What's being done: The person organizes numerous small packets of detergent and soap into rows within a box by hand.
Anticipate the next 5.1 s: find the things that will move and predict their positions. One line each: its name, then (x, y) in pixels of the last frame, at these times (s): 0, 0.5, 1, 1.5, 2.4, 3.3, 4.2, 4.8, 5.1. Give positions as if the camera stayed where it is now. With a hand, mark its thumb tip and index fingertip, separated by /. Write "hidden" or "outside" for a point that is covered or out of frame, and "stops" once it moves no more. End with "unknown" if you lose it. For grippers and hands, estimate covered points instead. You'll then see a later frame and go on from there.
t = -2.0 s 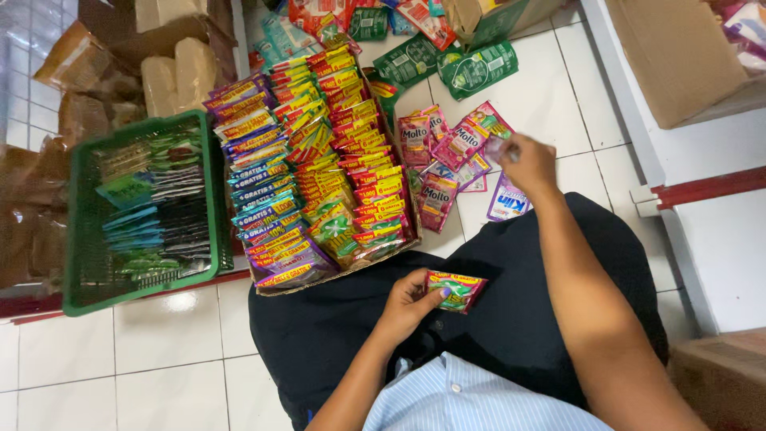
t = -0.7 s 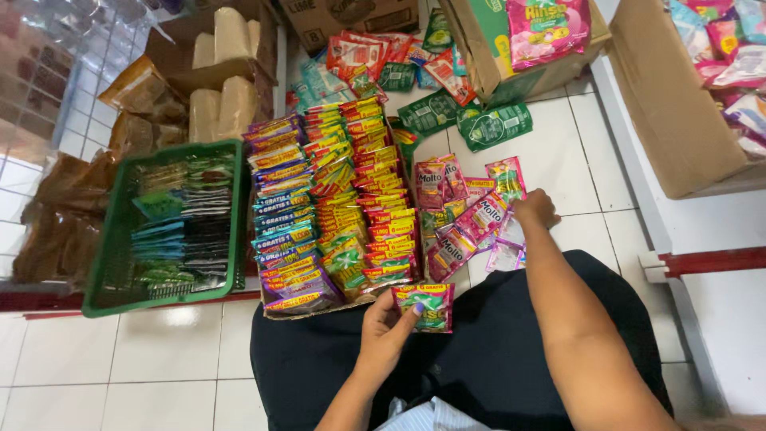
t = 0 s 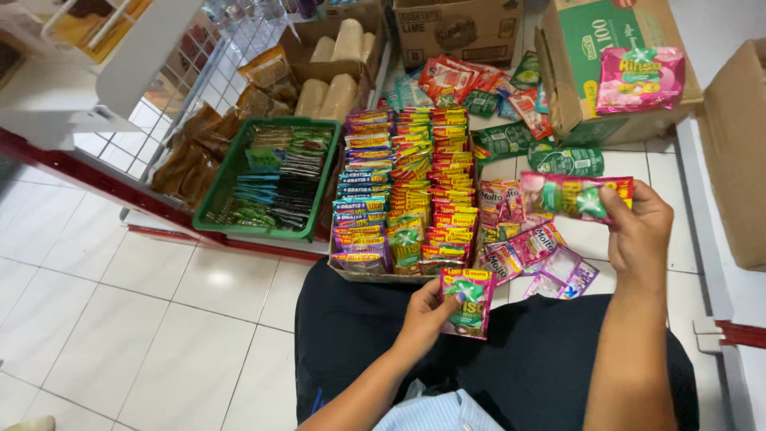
pink and green Rinso sachet: (466, 302) (477, 337) (438, 281) (449, 259) (449, 260) (451, 247) (448, 254) stops
pink and green Rinso sachet: (574, 198) (480, 319) (437, 275) (449, 251) (449, 254) (452, 240) hidden hidden hidden
left hand: (461, 296)/(464, 282) (460, 303)/(478, 296) (425, 286)/(418, 261) (422, 280)/(408, 258) (415, 258)/(418, 244) (431, 243)/(431, 242) (447, 248)/(430, 217) (440, 249)/(419, 210) (438, 195)/(428, 166)
right hand: (606, 194)/(609, 185) (461, 295)/(463, 279) (444, 309)/(447, 275) (458, 273)/(466, 251) (448, 278)/(485, 241) (434, 280)/(434, 248) (447, 264)/(447, 230) (450, 265)/(462, 233) (455, 260)/(468, 227)

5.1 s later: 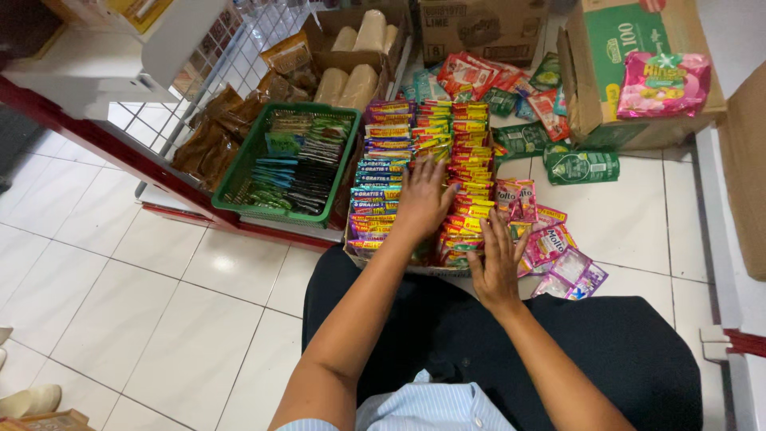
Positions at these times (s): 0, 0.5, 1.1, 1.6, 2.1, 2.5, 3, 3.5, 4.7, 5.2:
left hand: (455, 185)/(447, 155) (441, 208)/(431, 177) (392, 207)/(378, 179) (390, 200)/(370, 177) (389, 204)/(373, 181) (390, 205)/(373, 182) (393, 202)/(376, 179) (395, 202)/(378, 179) (395, 200)/(381, 179) (432, 208)/(416, 177)
right hand: (469, 250)/(484, 218) (468, 248)/(481, 218) (465, 248)/(481, 214) (411, 168)/(405, 136) (421, 201)/(422, 179) (416, 189)/(425, 175) (420, 163)/(431, 156) (396, 182)/(415, 145) (415, 220)/(451, 184) (436, 221)/(454, 185)

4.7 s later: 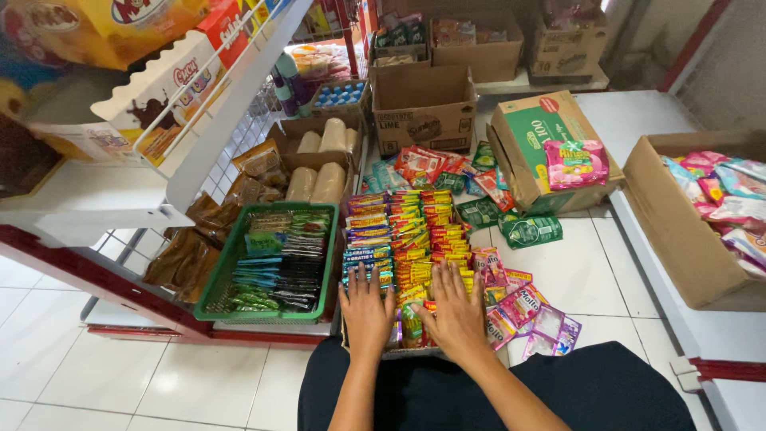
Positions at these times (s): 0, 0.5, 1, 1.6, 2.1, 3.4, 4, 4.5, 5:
pink So Klin sachet: (517, 279) (517, 279) (517, 279) (517, 279) (517, 279) (517, 279) (517, 279) (516, 293) (536, 282)
pink Molto sachet strip: (512, 312) (512, 312) (512, 312) (512, 312) (512, 312) (512, 312) (512, 314) (512, 331) (512, 331)
left hand: (390, 287)/(373, 269) (425, 289)/(405, 263) (423, 292)/(413, 263) (421, 293)/(415, 264) (436, 323)/(438, 298) (422, 322)/(417, 297) (503, 373)/(511, 347) (513, 364)/(519, 340) (518, 364)/(527, 336)
right hand: (413, 304)/(439, 265) (428, 300)/(438, 266) (436, 310)/(442, 274) (446, 322)/(453, 293) (466, 318)/(464, 310) (439, 329)/(444, 304) (521, 291)/(526, 282) (511, 304)/(525, 287) (543, 283)/(548, 279)

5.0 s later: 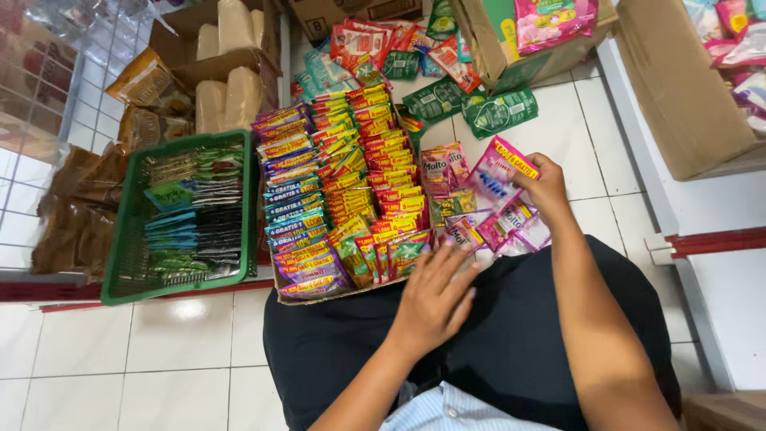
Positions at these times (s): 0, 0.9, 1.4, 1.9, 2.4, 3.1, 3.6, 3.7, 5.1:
pink So Klin sachet: (500, 174) (459, 318) (462, 324) (428, 348) (377, 357) (323, 341) (329, 341) (331, 338) (306, 152)
yellow Rinso sachet: (454, 206) (456, 206) (480, 194) (433, 279) (396, 312) (359, 267) stops
left hand: (469, 290)/(476, 262) (450, 316)/(459, 315) (452, 329)/(460, 318) (416, 339)/(431, 319) (374, 355)/(384, 336) (306, 335)/(319, 324) (314, 336)/(328, 324) (315, 335)/(330, 323) (309, 209)/(285, 196)
right hand: (509, 174)/(514, 168) (463, 208)/(467, 191) (486, 198)/(491, 192) (466, 310)/(470, 301) (400, 297)/(395, 279) (370, 286)/(368, 277) (377, 263)/(374, 255) (375, 261)/(371, 251) (325, 155)/(321, 139)

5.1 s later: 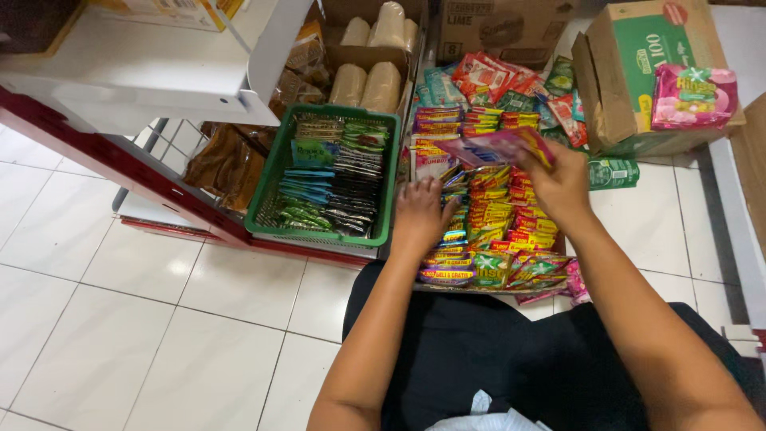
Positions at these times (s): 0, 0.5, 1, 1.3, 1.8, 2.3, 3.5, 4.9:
pink So Klin sachet: (497, 148) (437, 151) (428, 161) (428, 161) (430, 163) (426, 173) hidden hidden
left hand: (460, 200)/(439, 181) (455, 198)/(431, 178) (455, 201)/(433, 175) (454, 200)/(433, 172) (455, 201)/(435, 174) (456, 203)/(437, 192) (446, 194)/(429, 165) (546, 315)/(544, 287)
right hand: (520, 156)/(519, 141) (457, 149)/(454, 141) (445, 159)/(443, 156) (449, 162)/(445, 155) (452, 165)/(444, 161) (443, 179)/(445, 174) (565, 176)/(559, 165) (594, 272)/(597, 264)

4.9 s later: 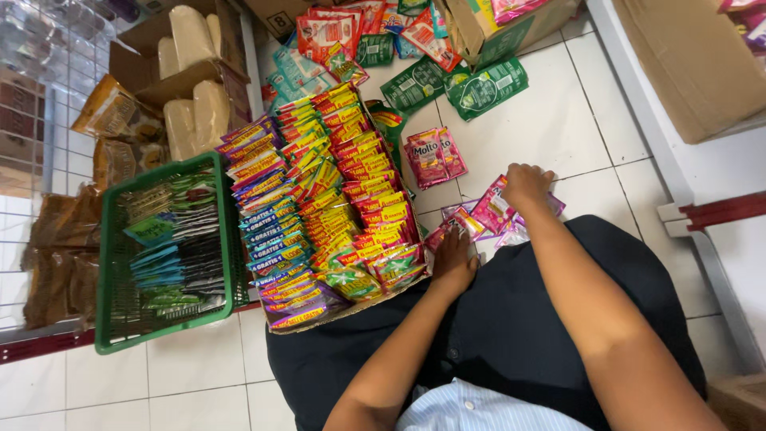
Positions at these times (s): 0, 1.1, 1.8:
pink Molto sachet strip: (485, 212) (468, 219) (446, 264)
folded pink Molto sachet pair: (434, 157) (434, 162) (433, 211)
left hand: (476, 259)/(465, 231) (473, 255)/(467, 227) (494, 326)/(503, 291)
right hand: (512, 189)/(514, 178) (442, 172)/(451, 153) (543, 176)/(552, 142)

